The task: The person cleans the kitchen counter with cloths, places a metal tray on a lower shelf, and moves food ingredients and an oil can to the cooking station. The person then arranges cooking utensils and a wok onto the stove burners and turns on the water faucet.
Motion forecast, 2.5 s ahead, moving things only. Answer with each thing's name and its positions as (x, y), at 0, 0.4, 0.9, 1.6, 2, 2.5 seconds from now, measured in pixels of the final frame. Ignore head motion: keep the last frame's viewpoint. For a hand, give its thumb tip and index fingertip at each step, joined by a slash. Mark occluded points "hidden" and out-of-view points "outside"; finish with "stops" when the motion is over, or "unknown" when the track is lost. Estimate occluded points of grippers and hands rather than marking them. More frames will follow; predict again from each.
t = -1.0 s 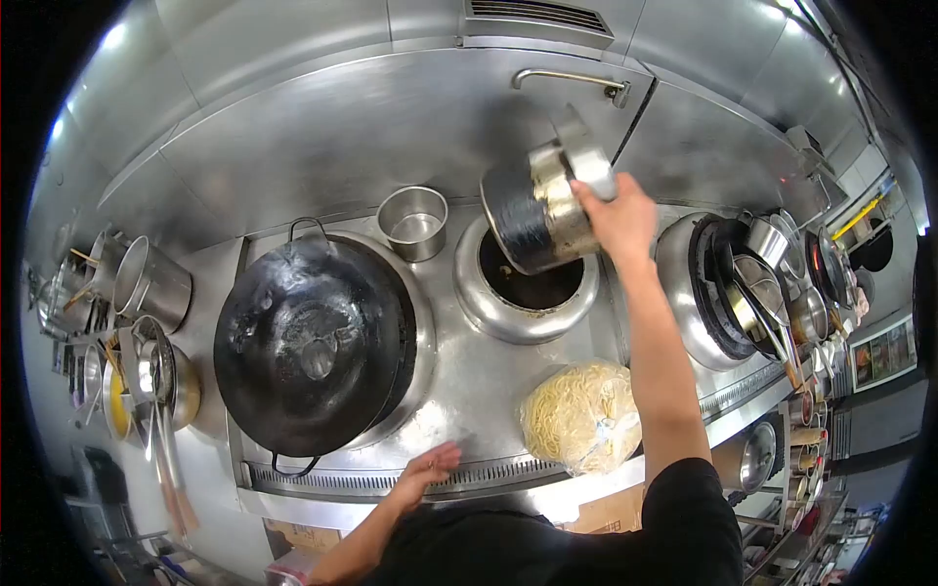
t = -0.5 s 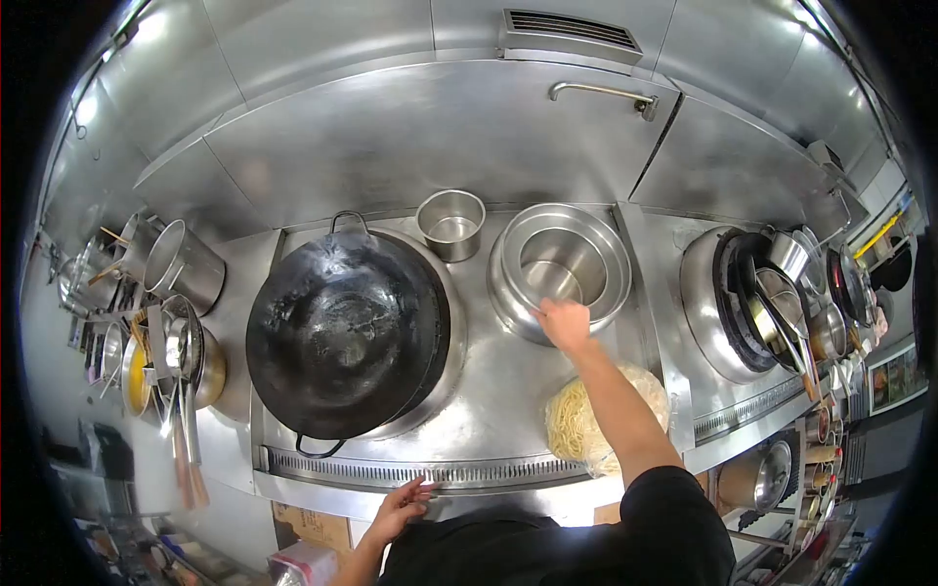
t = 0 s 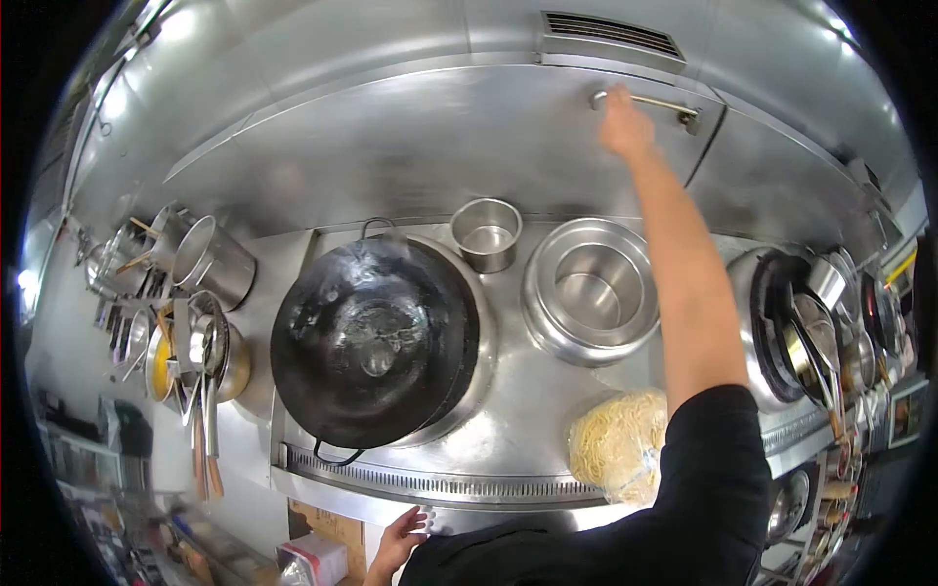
metal swivel faucet: (643, 100) (663, 126) (682, 141) stops
left hand: (423, 537)/(418, 509) (404, 555)/(396, 538) (384, 556)/(383, 542) (369, 543)/(373, 538) (383, 550)/(383, 541) (418, 575)/(412, 571)
right hand: (609, 122)/(612, 100) (639, 150)/(634, 129) (701, 331)/(700, 311) outside outside outside

